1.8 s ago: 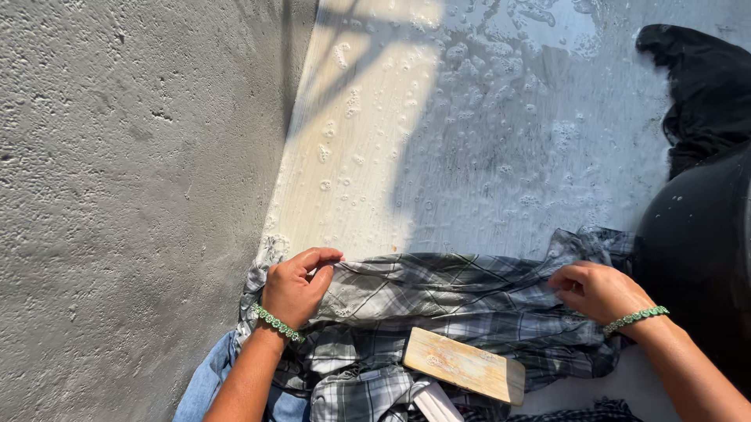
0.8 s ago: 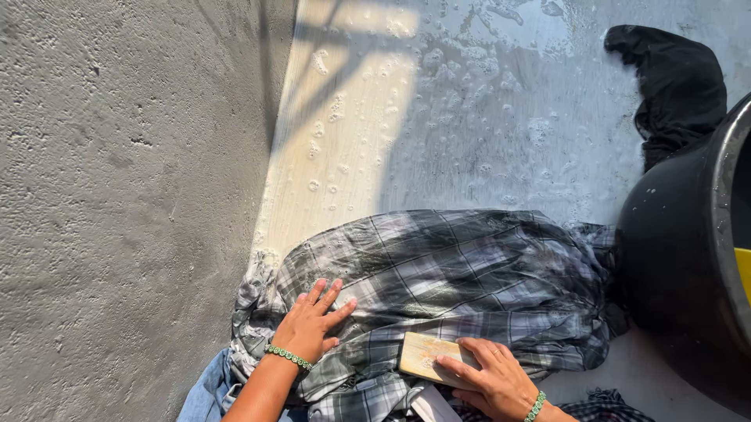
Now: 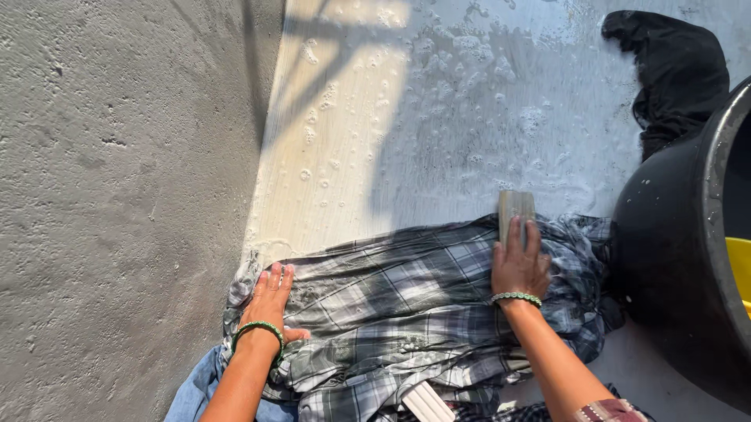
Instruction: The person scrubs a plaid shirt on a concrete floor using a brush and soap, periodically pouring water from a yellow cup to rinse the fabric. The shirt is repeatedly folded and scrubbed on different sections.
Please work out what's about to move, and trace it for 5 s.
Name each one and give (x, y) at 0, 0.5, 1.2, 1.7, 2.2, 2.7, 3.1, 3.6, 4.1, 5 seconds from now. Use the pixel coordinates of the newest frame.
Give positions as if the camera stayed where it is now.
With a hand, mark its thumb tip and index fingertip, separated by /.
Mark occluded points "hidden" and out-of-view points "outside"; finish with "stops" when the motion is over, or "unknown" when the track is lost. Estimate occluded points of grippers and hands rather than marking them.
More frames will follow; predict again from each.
grey plaid shirt: (417, 311) (414, 316) (430, 298) (378, 236) (360, 231) (349, 229) (363, 229) (362, 224) (348, 224) (344, 225)
wooden scrub brush: (518, 234) (540, 232) (563, 254) (483, 142) (554, 357) (556, 343) stops
left hand: (303, 342)/(288, 267) (297, 342)/(284, 269) (394, 337)/(426, 317) (381, 264)/(388, 248) (311, 297)/(306, 288) (352, 261)/(370, 237) (338, 270)/(349, 253) (310, 249)/(315, 233) (364, 330)/(367, 315) (332, 251)/(339, 238)
right hand: (481, 252)/(498, 224) (509, 250)/(526, 220) (538, 275)/(561, 245) (474, 181)/(490, 141) (546, 322)/(575, 305) (594, 186)/(593, 186) (563, 228)/(589, 214) (563, 216)/(556, 207) (628, 132)/(616, 121) (556, 251)/(549, 245)

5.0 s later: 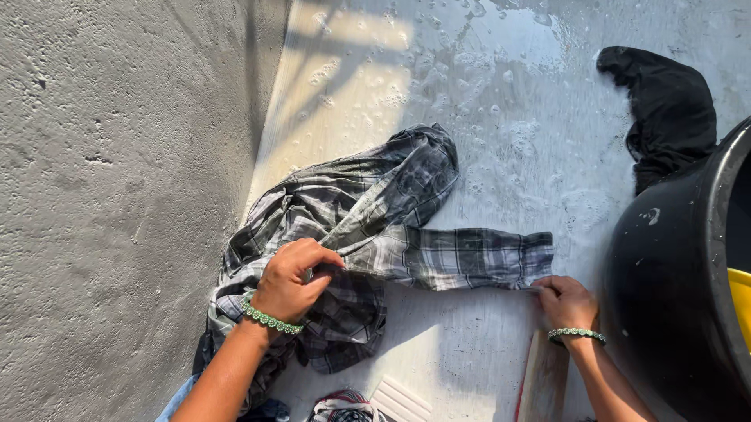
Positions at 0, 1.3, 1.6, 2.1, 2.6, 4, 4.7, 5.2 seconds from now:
grey plaid shirt: (340, 246) (338, 255) (340, 263) (335, 261) (332, 265) (336, 276) (327, 278) (324, 270)
wooden scrub brush: (544, 377) (434, 267) (427, 271) (442, 256) (432, 269) (551, 373) (547, 405) (415, 332)
left hand: (326, 275)/(334, 261) (324, 365)/(330, 334) (319, 373)/(330, 348) (309, 361)/(330, 344) (308, 359)/(328, 343) (357, 371)/(364, 361) (343, 333)/(332, 316) (328, 371)/(333, 341)
right hand: (552, 284)/(545, 278) (444, 286)/(436, 255) (410, 302)/(399, 276) (417, 294)/(414, 263) (410, 302)/(406, 273) (500, 349)/(534, 319) (558, 287)/(569, 258) (401, 364)/(420, 327)

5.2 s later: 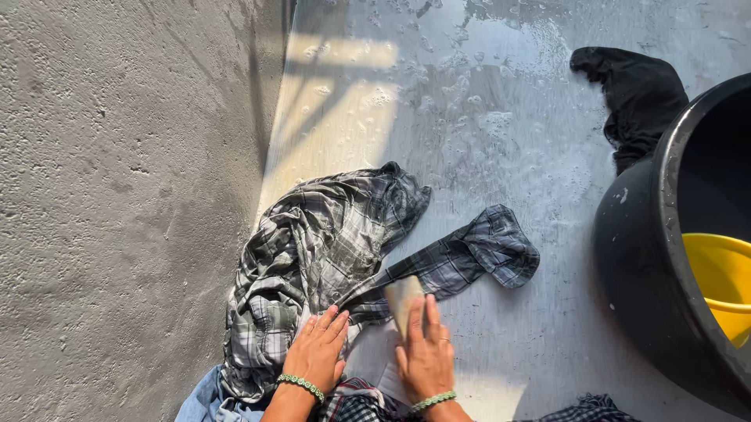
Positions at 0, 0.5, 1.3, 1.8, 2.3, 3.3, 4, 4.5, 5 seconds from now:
grey plaid shirt: (323, 270) (326, 279) (316, 268) (315, 260) (304, 243) (321, 9) (405, 167) (412, 168) (394, 200)
wooden scrub brush: (410, 314) (451, 252) (509, 315) (517, 317) (504, 310) (493, 328) (489, 297) (398, 257) (444, 210)
left hand: (335, 362)/(337, 335) (314, 365)/(329, 348) (361, 295)/(362, 291) (366, 338)/(354, 312) (336, 274)/(340, 262) outside (333, 326)/(354, 294) (354, 328)/(355, 317) (271, 356)/(291, 329)
right hand: (401, 348)/(415, 311) (434, 278)/(442, 247) (491, 328)/(503, 299) (501, 329)/(508, 303) (477, 320)/(499, 285) outside (475, 332)/(494, 291) (399, 301)/(398, 265) (454, 247)/(445, 222)

